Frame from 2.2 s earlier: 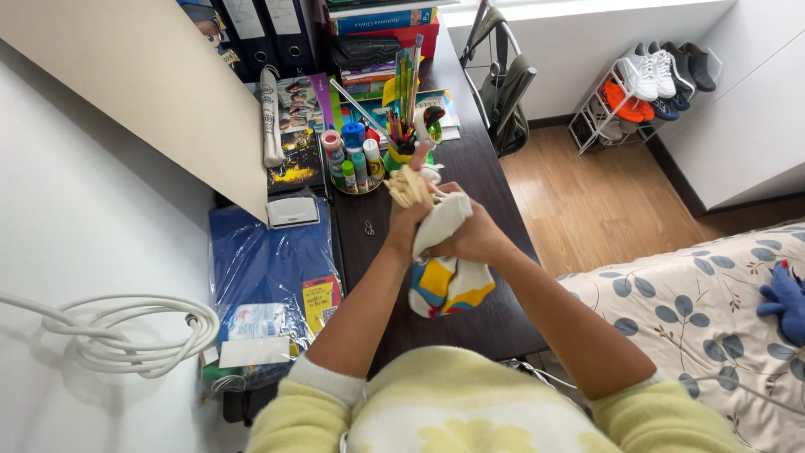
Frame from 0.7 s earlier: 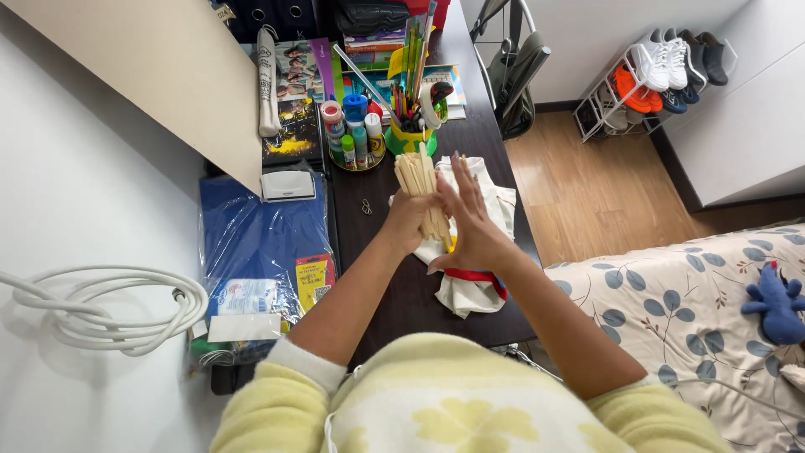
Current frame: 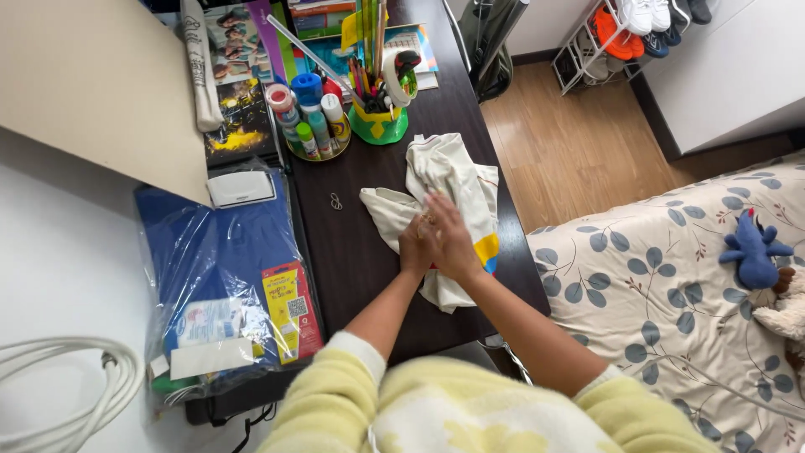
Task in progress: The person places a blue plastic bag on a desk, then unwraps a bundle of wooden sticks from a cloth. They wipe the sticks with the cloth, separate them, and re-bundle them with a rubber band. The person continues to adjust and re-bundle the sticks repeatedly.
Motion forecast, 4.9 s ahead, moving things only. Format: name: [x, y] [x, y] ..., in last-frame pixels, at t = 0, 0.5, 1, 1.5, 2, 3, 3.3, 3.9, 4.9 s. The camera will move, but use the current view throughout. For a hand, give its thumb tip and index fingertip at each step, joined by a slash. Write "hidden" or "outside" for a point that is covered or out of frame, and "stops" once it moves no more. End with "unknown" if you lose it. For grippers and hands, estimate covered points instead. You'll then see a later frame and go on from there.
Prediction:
bundle of wooden craft sticks: [426, 226] [390, 229] [351, 233] [307, 236] [321, 205] [342, 158] [333, 162] [330, 161] [368, 171]
thin rubber band: [335, 200] [335, 200] [335, 200] [329, 195] [350, 192] [379, 168] [382, 159] [376, 159] [445, 182]
left hand: [436, 227]/[431, 222] [433, 228]/[430, 224] [433, 227]/[427, 222] [332, 228]/[321, 225] [353, 197]/[342, 193] [379, 170]/[365, 165] [371, 161]/[358, 160] [369, 157]/[357, 156] [397, 187]/[388, 183]
right hand: [421, 227]/[425, 197] [409, 217]/[407, 199] [402, 226]/[402, 216] [333, 204]/[337, 192] [351, 192]/[354, 192] [396, 151]/[399, 158] [411, 138]/[414, 151] [399, 146]/[400, 148] [519, 152]/[517, 180]

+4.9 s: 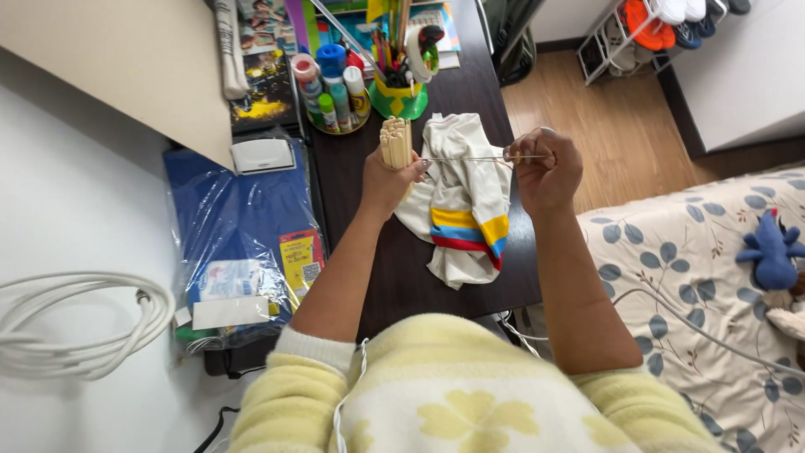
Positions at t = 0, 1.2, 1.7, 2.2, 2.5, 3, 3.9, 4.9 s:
bundle of wooden craft sticks: [398, 147] [481, 196] [490, 177] [478, 197] [484, 188] [494, 187] [505, 190] [494, 187]
left hand: [424, 164]/[416, 160] [496, 215]/[488, 189] [462, 201]/[448, 169] [454, 176]/[445, 144] [463, 169]/[469, 179] [429, 147]/[435, 142] [461, 151]/[470, 153] [483, 170]/[472, 181]
right hand: [550, 133]/[546, 161] [461, 193]/[461, 182] [470, 166]/[473, 163] [454, 208]/[459, 197] [462, 192]/[463, 178] [469, 191]/[480, 176] [487, 175]/[490, 178] [471, 196]/[479, 173]

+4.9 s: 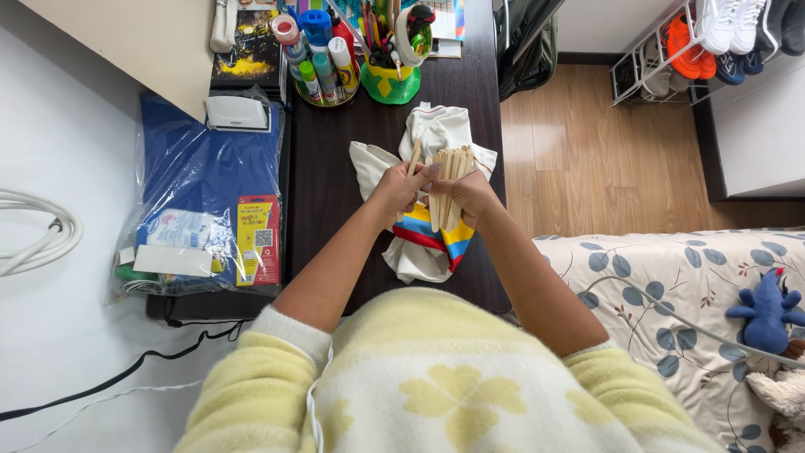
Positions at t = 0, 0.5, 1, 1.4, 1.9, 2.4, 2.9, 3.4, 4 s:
bundle of wooden craft sticks: [448, 185] [445, 185] [446, 183] [444, 180] [392, 158] [401, 154] [421, 103] [452, 28] [479, 19]
thin rubber band: hidden hidden hidden hidden hidden [429, 185] [440, 158] [508, 76] [530, 24]
left hand: [439, 165]/[429, 175] [439, 164]/[429, 171] [439, 157]/[438, 170] [412, 153]/[410, 163] [409, 145]/[402, 162] [416, 141]/[420, 154] [425, 88]/[435, 106] outside/[473, 17] [478, 7]/[499, 33]
right hand: [420, 189]/[437, 168] [422, 195]/[435, 169] [427, 191]/[439, 167] [424, 188]/[439, 166] [397, 202]/[425, 105] [390, 214]/[371, 147] [396, 168]/[372, 101] [427, 122]/outside outside

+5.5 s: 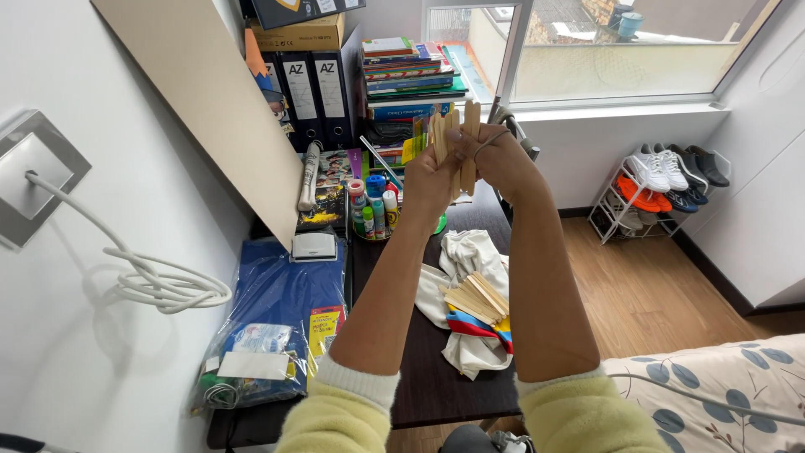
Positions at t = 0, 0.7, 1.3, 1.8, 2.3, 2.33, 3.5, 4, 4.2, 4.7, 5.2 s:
bundle of wooden craft sticks: [455, 151] [453, 161] [458, 187] [476, 219] [480, 243] [481, 242] [486, 244] [480, 253] [476, 256] [429, 279] [453, 266]
thin rubber band: [489, 141] [484, 148] [480, 172] [498, 202] [500, 233] [501, 232] [503, 238] [498, 247] [489, 259] [492, 296] [478, 272]
left hand: [460, 147]/[461, 146] [456, 162]/[458, 164] [465, 189]/[467, 193] [488, 224]/[495, 224] [485, 253]/[487, 250] [483, 251]/[486, 249] [481, 243]/[479, 241] [489, 269]/[483, 264] [481, 279]/[483, 271] [452, 268]/[438, 274] [474, 244]/[468, 261]
right hand: [452, 135]/[457, 153] [451, 145]/[455, 161] [440, 164]/[442, 176] [469, 202]/[463, 213] [469, 229]/[473, 237] [469, 226]/[473, 235] [475, 230]/[470, 238] [478, 230]/[458, 237] [465, 247]/[454, 244] [470, 310]/[481, 297] [465, 276]/[462, 261]

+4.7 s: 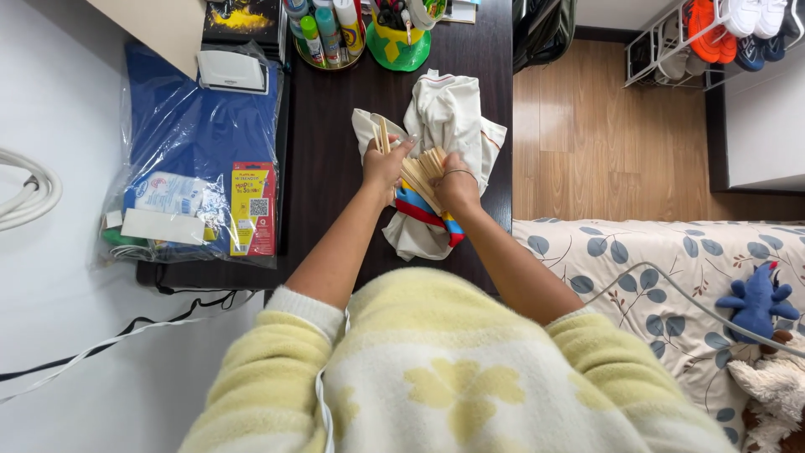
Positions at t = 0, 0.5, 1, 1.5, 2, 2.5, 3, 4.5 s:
bundle of wooden craft sticks: [384, 146] [413, 141] [397, 114] [418, 106] [421, 126] hidden hidden [413, 137]
thin rubber band: [458, 172] [444, 155] [463, 146] [485, 122] [463, 128] hidden hidden [441, 167]
left hand: [414, 139]/[397, 140] [444, 122]/[435, 136] [430, 89]/[420, 100] [467, 99]/[454, 106] [445, 116]/[439, 126] [380, 170]/[390, 140] [347, 191]/[358, 135] [440, 133]/[423, 132]
right hand: [429, 184]/[445, 171] [426, 157]/[427, 135] [444, 140]/[446, 106] [493, 90]/[447, 99] [411, 114]/[421, 58] [370, 168]/[360, 154] [357, 164]/[354, 144] [424, 165]/[426, 132]

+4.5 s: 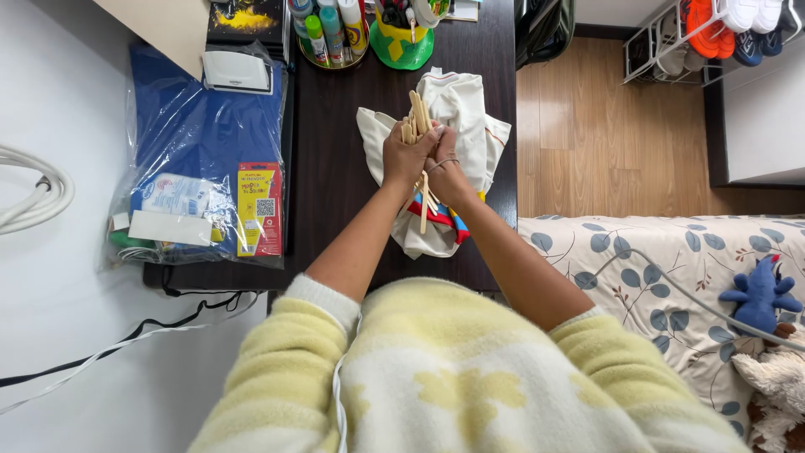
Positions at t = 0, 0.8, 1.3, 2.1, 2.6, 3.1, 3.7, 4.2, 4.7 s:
bundle of wooden craft sticks: [416, 132] [385, 149] [382, 150] [377, 151] [362, 141] [386, 141] [407, 161] [410, 155] [419, 146]
thin rubber band: [444, 162] [431, 160] [422, 185] [432, 202] [427, 173] [445, 142] hidden hidden [453, 146]
left hand: [443, 128]/[426, 128] [408, 145]/[398, 141] [408, 163]/[406, 160] [398, 159]/[394, 155] [384, 149]/[381, 146] [416, 150]/[402, 147] [419, 167]/[401, 139] [423, 182]/[412, 142] [417, 163]/[417, 145]
right hand: [428, 160]/[429, 127] [416, 176]/[418, 112] [376, 171]/[384, 129] [413, 211]/[417, 188] [410, 174]/[420, 164] [415, 132]/[428, 114] [403, 158]/[396, 149] [408, 170]/[403, 157] [426, 153]/[433, 112]

